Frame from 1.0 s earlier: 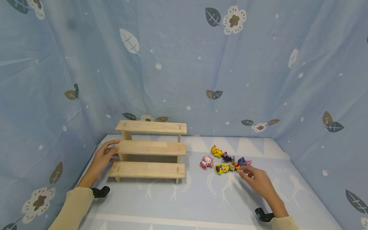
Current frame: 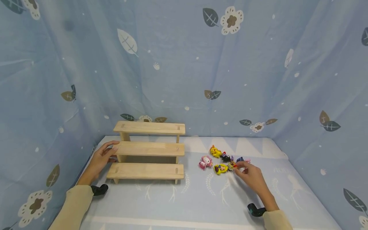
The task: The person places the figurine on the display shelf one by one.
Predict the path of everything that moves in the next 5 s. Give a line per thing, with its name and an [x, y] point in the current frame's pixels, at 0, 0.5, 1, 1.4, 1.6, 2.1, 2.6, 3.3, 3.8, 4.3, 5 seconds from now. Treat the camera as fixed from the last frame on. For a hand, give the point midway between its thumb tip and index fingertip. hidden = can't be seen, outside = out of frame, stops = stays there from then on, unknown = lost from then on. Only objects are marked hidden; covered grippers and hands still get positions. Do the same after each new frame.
yellow hooded figurine: [221, 169] [221, 169] [221, 169] [219, 169] [218, 170] [218, 170] [216, 171] [215, 170] [217, 164] [216, 161] [208, 153]
right hand: [233, 168] [230, 171] [223, 165] [220, 165] [220, 166] [218, 167] [216, 168] [214, 168] [216, 163] [216, 157] [208, 150]

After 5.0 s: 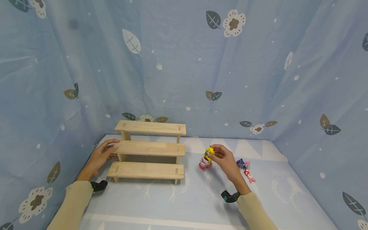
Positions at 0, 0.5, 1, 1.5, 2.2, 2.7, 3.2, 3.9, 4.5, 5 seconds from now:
yellow hooded figurine: [209, 154] [201, 148] [192, 143] [184, 138] [169, 132] [154, 127] [145, 124] [136, 122] stops
right hand: [208, 151] [199, 145] [190, 140] [182, 135] [167, 129] [152, 124] [143, 121] [133, 120] [130, 120] [130, 120]

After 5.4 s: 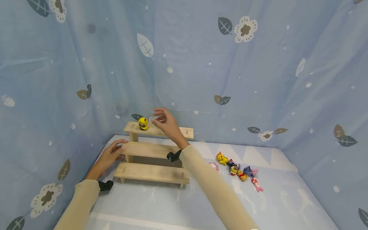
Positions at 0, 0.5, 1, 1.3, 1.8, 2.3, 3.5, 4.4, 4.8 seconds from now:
pink and white figurine: [214, 167] [214, 167] [214, 167] [214, 167] [214, 167] [214, 167] [211, 168] [212, 164] [211, 158]
right hand: [151, 115] [173, 120] [189, 132] [197, 139] [209, 153] [215, 162] [208, 164] [208, 162] [207, 156]

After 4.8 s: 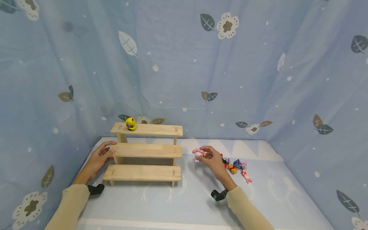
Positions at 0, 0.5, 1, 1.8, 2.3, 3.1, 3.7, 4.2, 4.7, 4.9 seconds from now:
pink and white figurine: [199, 154] [196, 147] [191, 140] [181, 133] [173, 130] [158, 126] [153, 126] stops
right hand: [197, 153] [194, 146] [189, 139] [179, 133] [170, 130] [155, 125] [148, 125] [147, 124] [150, 125] [158, 124]

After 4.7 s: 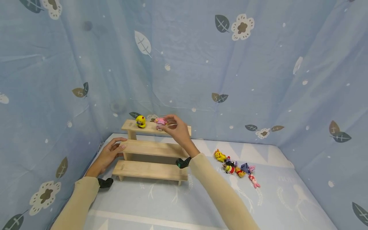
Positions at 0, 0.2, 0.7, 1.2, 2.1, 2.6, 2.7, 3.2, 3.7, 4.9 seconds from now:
yellow figurine with orange spiky hair: [220, 156] [220, 156] [220, 156] [220, 156] [220, 156] [220, 154] [220, 154] [221, 150] [219, 148] [214, 139]
right hand: [160, 123] [168, 122] [189, 127] [208, 137] [216, 151] [214, 152] [215, 153] [216, 150] [215, 146] [210, 139]

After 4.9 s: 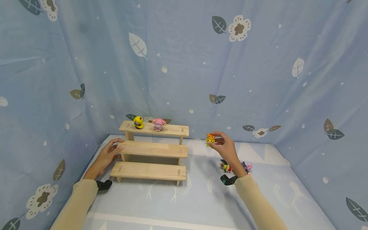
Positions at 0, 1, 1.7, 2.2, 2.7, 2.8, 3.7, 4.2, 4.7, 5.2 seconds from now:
yellow figurine with orange spiky hair: [210, 140] [197, 131] [189, 127] [181, 125] [177, 125] stops
right hand: [208, 139] [196, 130] [186, 126] [178, 125] [173, 125] [173, 125] [184, 125] [204, 133] [223, 145] [239, 156]

